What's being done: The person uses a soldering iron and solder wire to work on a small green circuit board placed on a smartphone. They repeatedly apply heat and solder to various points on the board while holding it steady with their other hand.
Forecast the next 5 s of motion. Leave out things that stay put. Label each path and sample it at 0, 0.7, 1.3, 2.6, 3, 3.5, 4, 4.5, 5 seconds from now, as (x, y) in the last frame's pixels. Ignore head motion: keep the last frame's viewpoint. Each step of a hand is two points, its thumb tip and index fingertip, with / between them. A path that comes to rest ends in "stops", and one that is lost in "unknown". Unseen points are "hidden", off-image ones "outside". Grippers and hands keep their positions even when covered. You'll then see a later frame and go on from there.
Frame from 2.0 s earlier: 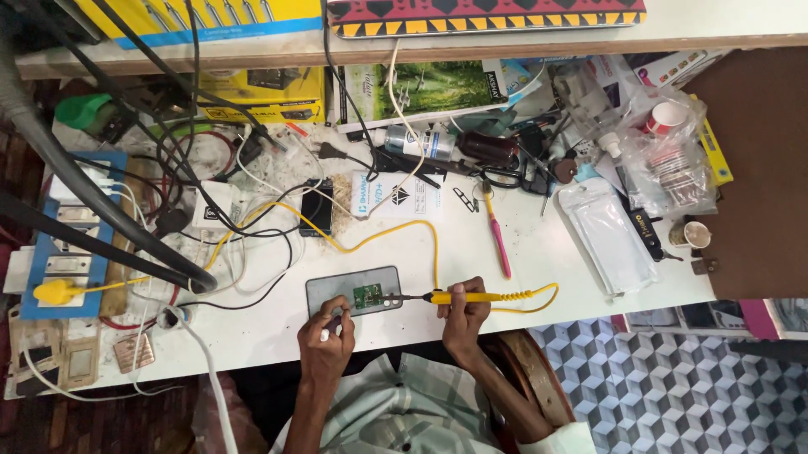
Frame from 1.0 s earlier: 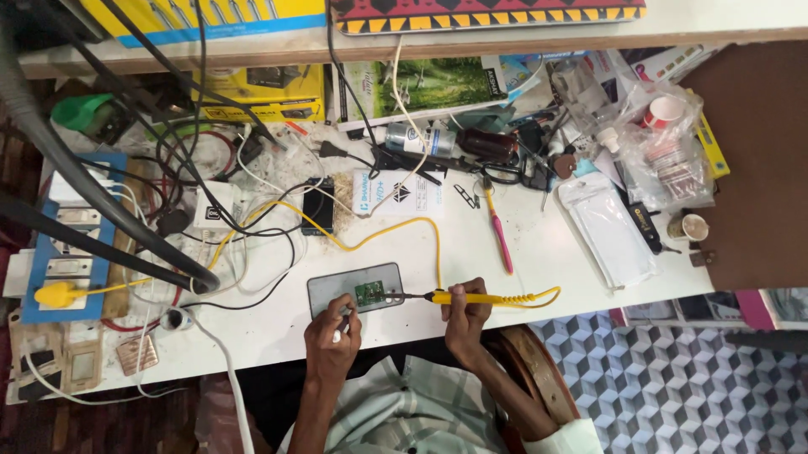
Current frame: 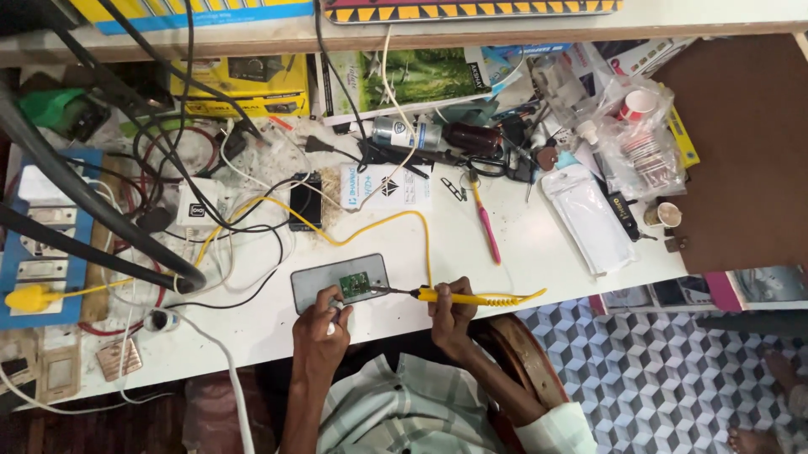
yellow soldering iron: (449, 298) (449, 297) (462, 281) (479, 282) (480, 284) (491, 281) (495, 279) (491, 280) (485, 286)
small screwdriver with white cap: (336, 317) (317, 317) (316, 316) (304, 327) (334, 290) (325, 292) (317, 293) (312, 296) (342, 296)
gray smartphone: (340, 284) (340, 284) (340, 284) (340, 284) (340, 284) (340, 284) (340, 284) (340, 284) (365, 284)
left hand: (345, 305)/(326, 307) (330, 304)/(308, 311) (333, 302)/(311, 308) (323, 315)/(321, 304) (354, 295)/(349, 263) (351, 298)/(351, 280) (340, 296)/(361, 281) (342, 299)/(320, 265) (367, 295)/(351, 274)
right hand: (444, 285)/(442, 293) (444, 286)/(444, 294) (467, 274)/(462, 274) (487, 273)/(479, 273) (485, 276)/(481, 275) (502, 275)/(493, 274) (509, 271)/(499, 274) (504, 270)/(493, 274) (498, 278)/(490, 280)

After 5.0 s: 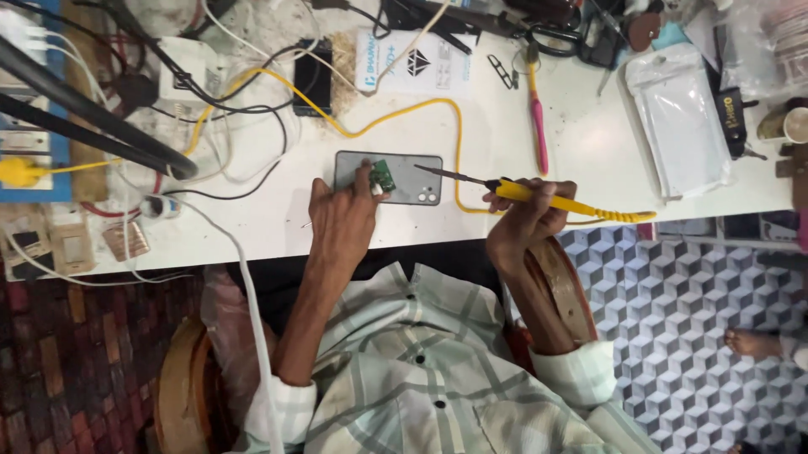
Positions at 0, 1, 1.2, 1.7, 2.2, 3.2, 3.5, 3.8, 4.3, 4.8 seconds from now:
yellow soldering iron: (532, 195) (512, 197) (500, 201) (497, 199) (505, 191) (507, 189) (504, 188) (509, 183) (508, 189) (506, 192)
small screwdriver with white cap: (359, 192) (336, 171) (337, 173) (340, 177) (342, 187) (342, 191) (340, 192) (347, 195) stops
left hand: (387, 192)/(370, 167) (333, 166)/(342, 160) (334, 168)/(343, 162) (345, 174)/(350, 163) (348, 187)/(353, 165) (344, 187)/(350, 180) (346, 188)/(349, 182) (351, 191)/(353, 184) (351, 195)/(350, 189) (352, 197)/(350, 192)
right hand: (552, 187)/(539, 188) (525, 183)/(513, 189) (509, 187)/(498, 190) (506, 183)/(496, 191) (517, 181)/(504, 181) (525, 179)/(506, 182) (522, 178)/(503, 182) (523, 174)/(505, 177) (522, 175)/(507, 181) (522, 180)/(505, 187)

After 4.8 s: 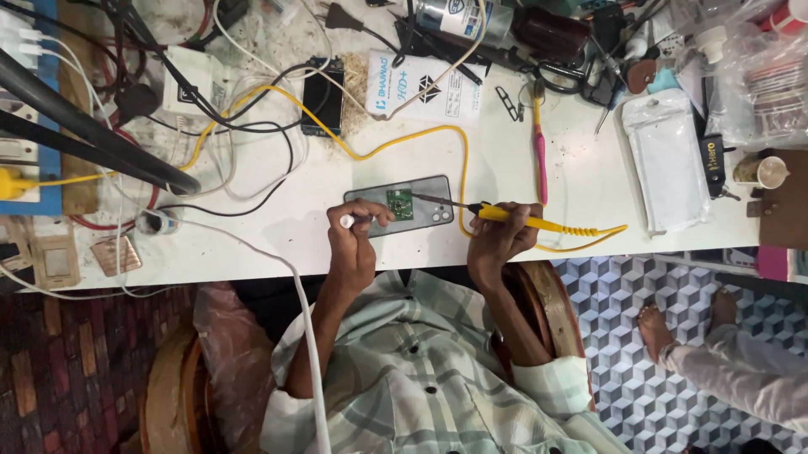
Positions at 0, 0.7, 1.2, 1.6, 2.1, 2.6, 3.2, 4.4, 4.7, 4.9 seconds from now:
yellow soldering iron: (510, 218) (499, 199) (495, 183) (488, 182) (500, 190) (500, 186) (531, 198) (498, 211) stops
small screwdriver with white cap: (359, 222) (365, 211) (416, 365) outside (383, 248) (335, 212) (351, 205) (355, 197) (359, 201) (356, 213)
small green circuit board: (400, 206) (400, 206) (400, 206) (400, 206) (400, 206) (400, 206) (391, 187) (390, 201) stops
left hand: (366, 219)/(365, 214) (372, 213)/(373, 209) (380, 364)/(387, 360) outside (414, 268)/(428, 248) (359, 231)/(379, 203) (390, 220)/(396, 188) (352, 193)/(363, 187) (363, 195)/(372, 192) (357, 204)/(368, 200)
right hand: (526, 208)/(508, 213) (489, 189)/(487, 193) (479, 171)/(480, 170) (478, 166)/(480, 184) (496, 169)/(491, 188) (501, 171)/(490, 184) (542, 191)/(526, 188) (506, 199)/(496, 203) (503, 205)/(495, 210) (512, 206)/(498, 209)

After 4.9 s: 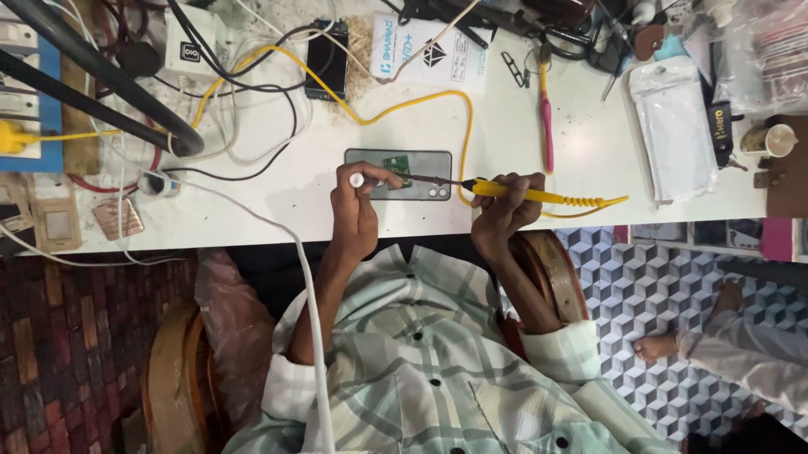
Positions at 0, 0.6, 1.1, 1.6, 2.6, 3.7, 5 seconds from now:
yellow soldering iron: (509, 192) (511, 191) (506, 196) (498, 185) (489, 195) (500, 205) (500, 198)
small screwdriver with white cap: (364, 184) (358, 190) (358, 187) (362, 190) (358, 188) (341, 180) (347, 187)
left hand: (365, 175)/(376, 171) (361, 183)/(367, 175) (359, 184)/(367, 171) (364, 187)/(371, 173) (362, 189)/(367, 171) (346, 174)/(345, 155) (351, 182)/(349, 158)
right hand: (524, 181)/(508, 186) (524, 181)/(511, 187) (515, 179)/(505, 187) (501, 164)/(492, 180) (466, 178)/(479, 188) (505, 193)/(495, 194) (501, 182)/(490, 189)

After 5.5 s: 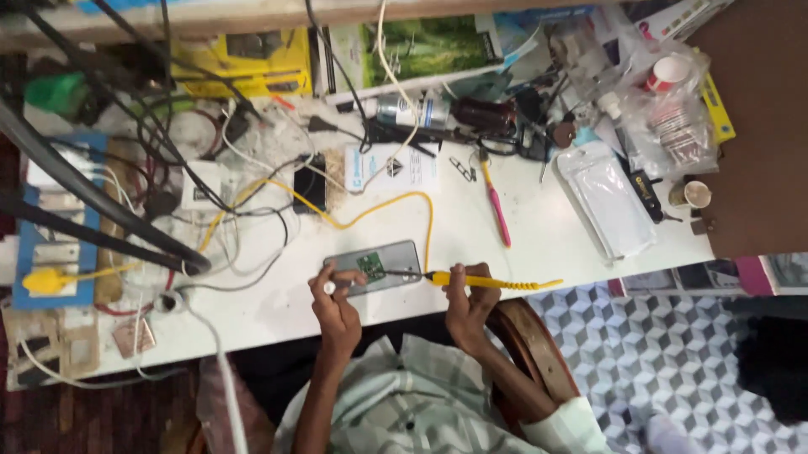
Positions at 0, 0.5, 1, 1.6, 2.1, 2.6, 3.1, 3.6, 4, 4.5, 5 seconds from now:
yellow soldering iron: (465, 280) (476, 290) (484, 280) (481, 267) (469, 264) (471, 265) (454, 278) (440, 284) (452, 280) (453, 274) (455, 271)
left hand: (339, 285)/(336, 263) (336, 288)/(333, 267) (337, 288)/(336, 269) (338, 288)/(336, 271) (340, 289)/(341, 272) (343, 293)/(344, 272) (337, 287)/(337, 271) (342, 292)/(340, 272) (343, 291)/(345, 278) stops
right hand: (456, 270)/(454, 275) (476, 274)/(470, 281) (479, 268)/(484, 270) (470, 263)/(471, 256) (471, 256)/(461, 261) (469, 258)/(463, 263) (447, 265)/(443, 272) (429, 267)/(430, 277) (447, 265)/(444, 273) (448, 260)/(446, 269) (451, 260)/(448, 266)

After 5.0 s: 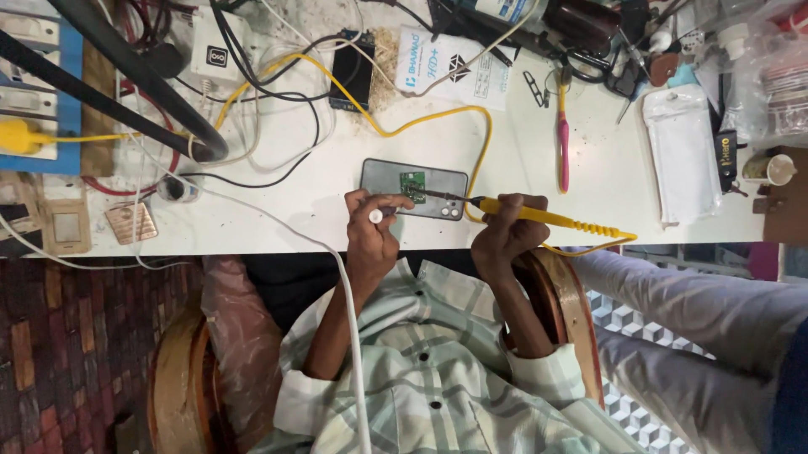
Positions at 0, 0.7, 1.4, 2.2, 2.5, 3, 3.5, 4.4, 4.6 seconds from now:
yellow soldering iron: (515, 211) (530, 204) (518, 203) (509, 201) (512, 201) (555, 200) (555, 203) (555, 202) (552, 209)
small screwdriver with white cap: (383, 214) (394, 217) (363, 209) (336, 189) (337, 188) (343, 194) (383, 223) (368, 195) (364, 191)
left hand: (386, 212)/(391, 196) (390, 219)/(408, 205) (371, 218)/(392, 192) (361, 205)/(375, 176) (360, 202)/(378, 173) (345, 212)/(371, 191) (378, 218)/(390, 207) (430, 221)/(406, 167) (427, 216)/(405, 161)
right hand: (516, 198)/(506, 202) (540, 196)/(521, 200) (515, 194)/(501, 200) (499, 185)/(495, 194) (507, 185)/(500, 192) (549, 193)/(542, 187) (552, 196)/(546, 187) (555, 193)/(546, 192) (554, 198)/(546, 195)

